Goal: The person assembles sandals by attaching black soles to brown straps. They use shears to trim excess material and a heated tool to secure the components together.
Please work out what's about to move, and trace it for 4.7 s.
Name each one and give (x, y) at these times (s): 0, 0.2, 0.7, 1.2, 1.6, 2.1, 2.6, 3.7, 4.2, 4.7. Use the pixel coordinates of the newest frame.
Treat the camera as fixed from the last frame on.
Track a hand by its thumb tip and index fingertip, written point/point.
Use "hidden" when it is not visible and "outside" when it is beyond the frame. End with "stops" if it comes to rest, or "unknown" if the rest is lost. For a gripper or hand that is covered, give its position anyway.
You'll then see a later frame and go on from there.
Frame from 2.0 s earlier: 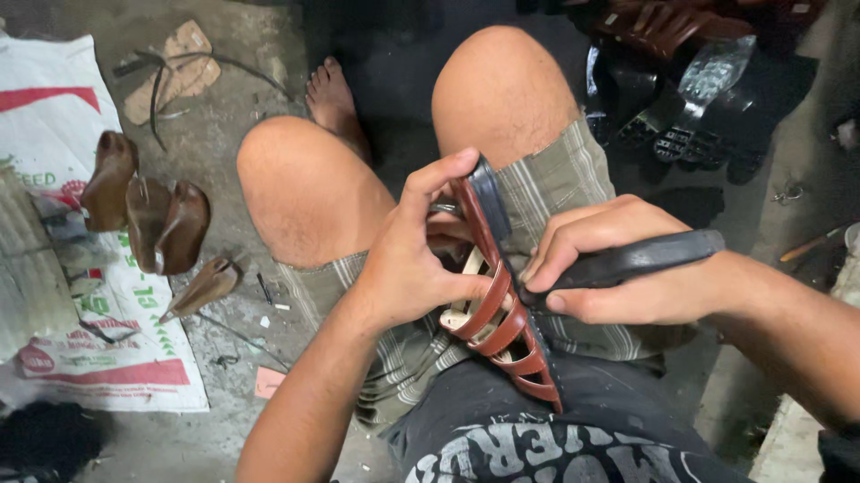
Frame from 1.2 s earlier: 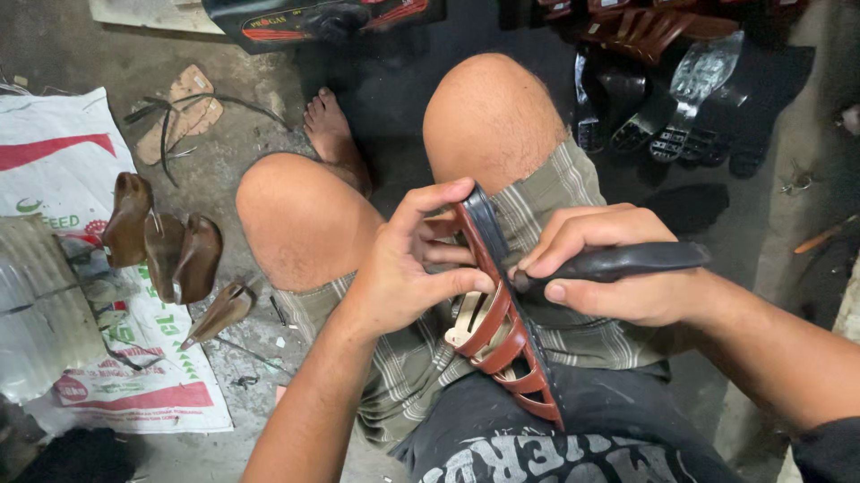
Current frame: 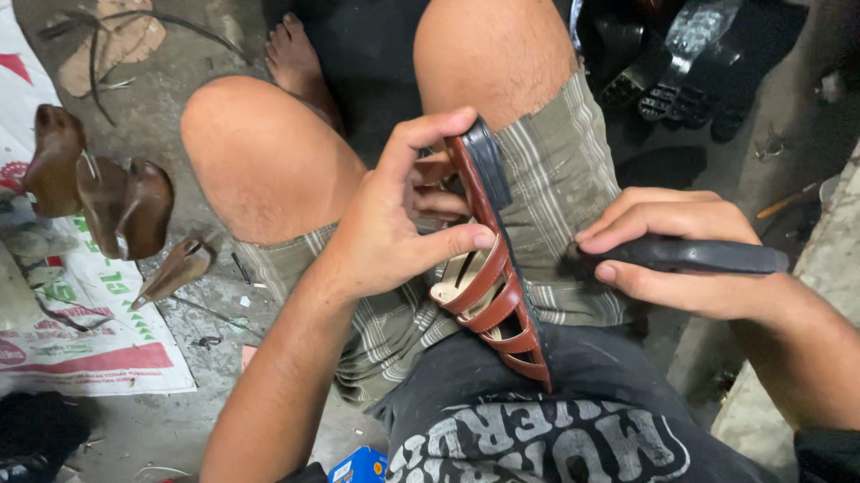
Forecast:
brown strappy sandal with black sole: (494, 262) (501, 251) (486, 254) (526, 260) (502, 238) (510, 228) (644, 47) (488, 10) outside outside
black-handled hammer: (675, 256) (670, 259) (662, 270) (586, 299) (536, 318) (536, 318) (536, 318) hidden hidden hidden
left hand: (490, 243)/(461, 123) (488, 238)/(457, 123) (470, 247)/(421, 118) (489, 328)/(517, 225) (411, 231)/(415, 175) (460, 233)/(465, 192) (145, 176)/(123, 136) (211, 183)/(200, 166) (328, 99)/(317, 81) (342, 102)/(330, 81)
right hand: (606, 273)/(596, 250) (602, 274)/(594, 253) (599, 279)/(592, 260) (602, 326)/(594, 229) (607, 209)/(600, 181) (554, 202)/(559, 215) (653, 94)/(634, 102) (472, 69)/(486, 11) outside outside

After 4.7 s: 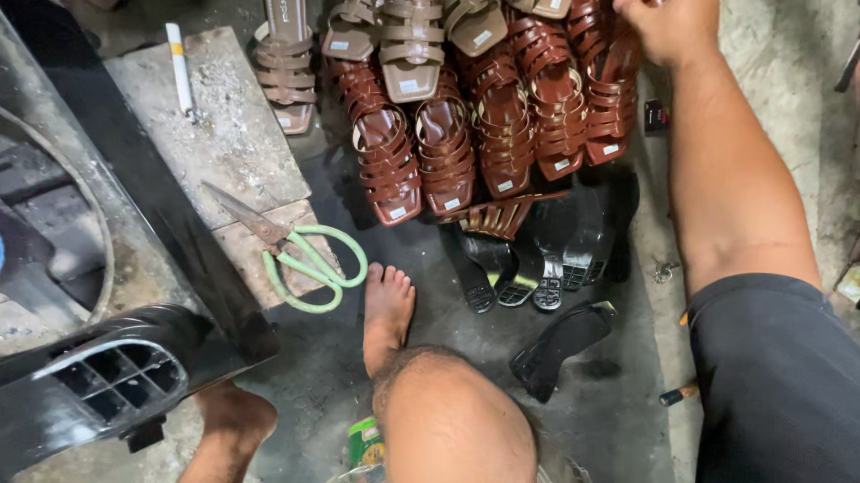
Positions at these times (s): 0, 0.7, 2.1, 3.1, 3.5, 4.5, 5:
brown strappy sandal with black sole: (615, 47) (647, 12) stops
left hand: (248, 387)/(232, 367) (280, 454)/(257, 421) outside outside outside unknown
right hand: (621, 4)/(647, 3) (514, 231)/(521, 203) outside (99, 407)/outside (95, 434)/outside outside outside

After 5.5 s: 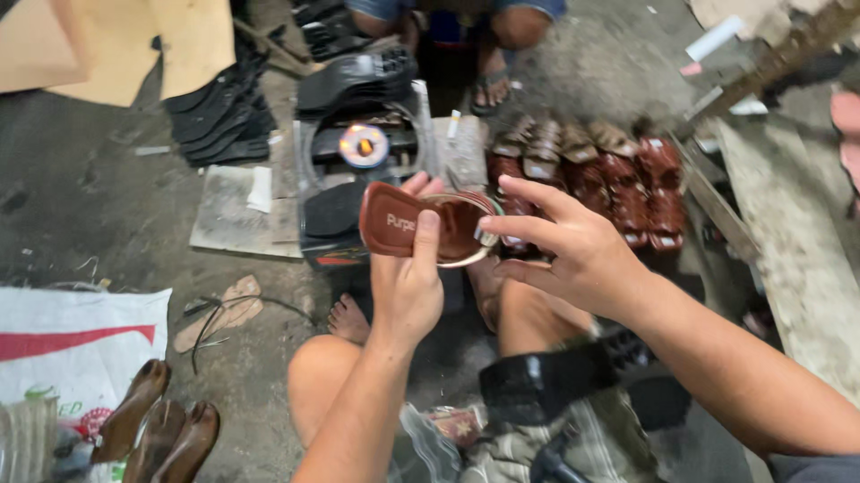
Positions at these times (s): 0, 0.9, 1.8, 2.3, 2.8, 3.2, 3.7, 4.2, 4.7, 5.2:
black rubber sole: (562, 376) (562, 376) (562, 376) (562, 376) (549, 337) (691, 376) (535, 448) (520, 455) (519, 464) (504, 448)
brown strappy sandal upper with tan underside: (430, 224) (320, 139) (423, 319) (457, 437) (472, 452) (470, 451) outside outside outside outside
left hand: (432, 213)/(426, 176) (416, 262)/(418, 243) (362, 293)/(360, 253) (425, 377)/(407, 335) (430, 393)/(417, 347) (430, 381)/(429, 349) (369, 451)/(436, 372) (356, 481)/(434, 378) (456, 451)/(449, 389) (413, 427)/(408, 374)
right hand: (505, 271)/(491, 223) (347, 129)/(339, 108) (506, 311)/(483, 312) (549, 447)/(527, 448) (609, 329)/(610, 328) (720, 349)/(711, 332) (517, 426)/(499, 384) (510, 423)/(497, 380) (509, 440)/(493, 388) outside/(506, 412)

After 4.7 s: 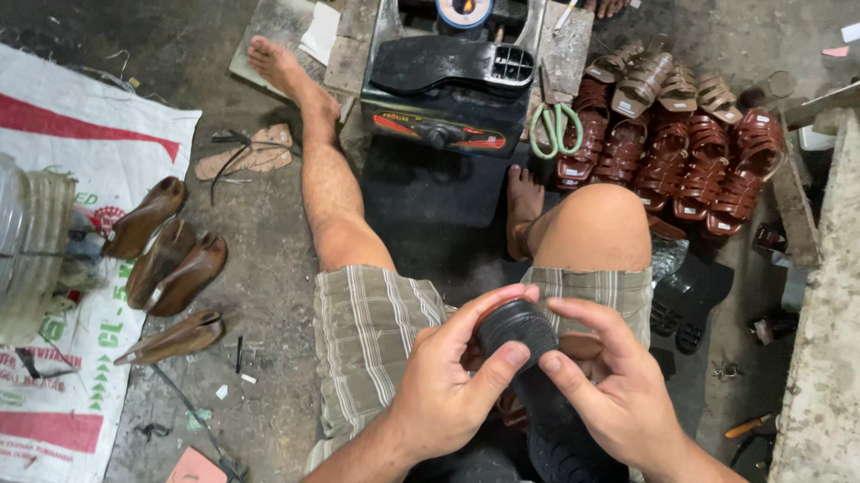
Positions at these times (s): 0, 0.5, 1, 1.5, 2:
black rubber sole: (544, 389) (533, 371) (590, 346) (583, 338) (560, 352)
brown strappy sandal upper with tan underside: (511, 396) (516, 388) (573, 303) (550, 306) (531, 324)
left hand: (523, 348)/(525, 290) (477, 313)/(477, 264) (489, 393)/(464, 305) (539, 383)/(514, 315) (524, 375)/(480, 275)
right hand: (552, 363)/(550, 310) (561, 415)/(556, 336) (669, 326)/(671, 311) (606, 312)/(620, 296) (592, 337)/(594, 314)

